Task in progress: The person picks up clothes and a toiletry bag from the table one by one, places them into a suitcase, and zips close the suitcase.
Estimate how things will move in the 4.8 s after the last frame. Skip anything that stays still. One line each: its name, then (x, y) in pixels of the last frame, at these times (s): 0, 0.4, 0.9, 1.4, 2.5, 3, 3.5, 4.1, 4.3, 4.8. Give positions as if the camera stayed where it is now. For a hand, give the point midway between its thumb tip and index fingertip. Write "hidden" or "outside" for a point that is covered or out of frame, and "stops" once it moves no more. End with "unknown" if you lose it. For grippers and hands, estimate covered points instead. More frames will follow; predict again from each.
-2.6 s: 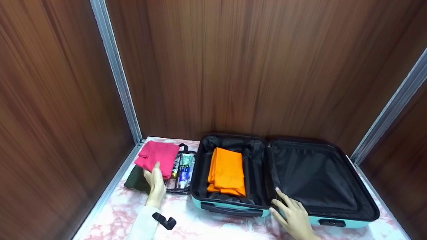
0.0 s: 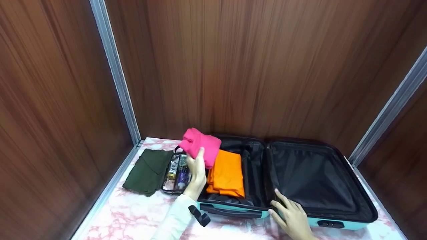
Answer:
folded pink garment: (201, 147) (210, 149) (224, 146) (226, 164) (225, 171) stops
left hand: (201, 143) (211, 145) (224, 144) (221, 163) (224, 174) (230, 178) (231, 179) (229, 177) stops

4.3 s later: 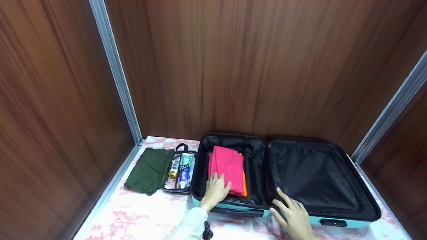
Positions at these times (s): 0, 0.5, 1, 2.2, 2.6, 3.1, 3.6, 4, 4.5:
left hand: (230, 176) (230, 175) (221, 171) (180, 170) (162, 173) (143, 183) (142, 179) (143, 181) (136, 183)

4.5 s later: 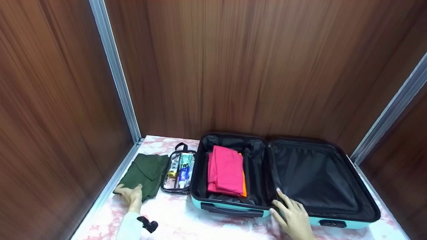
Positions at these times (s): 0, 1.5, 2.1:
folded dark green garment: (143, 175) (147, 167) (152, 158)
left hand: (135, 183) (140, 169) (148, 155)

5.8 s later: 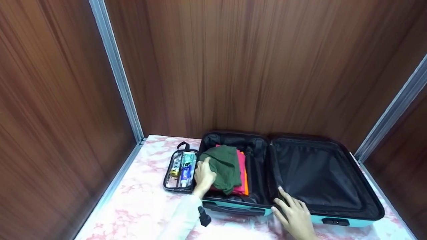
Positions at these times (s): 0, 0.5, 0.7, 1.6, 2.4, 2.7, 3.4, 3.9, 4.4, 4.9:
left hand: (215, 163) (225, 164) (229, 165) (243, 171) (240, 170) (237, 166) (227, 163) (218, 159) (207, 157) (199, 162)

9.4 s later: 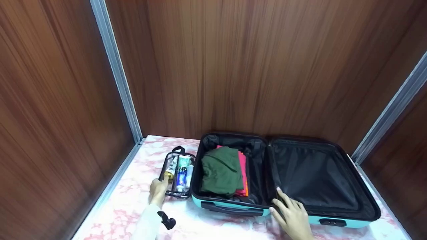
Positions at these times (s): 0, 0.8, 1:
left hand: (169, 176) (169, 169) (169, 167)

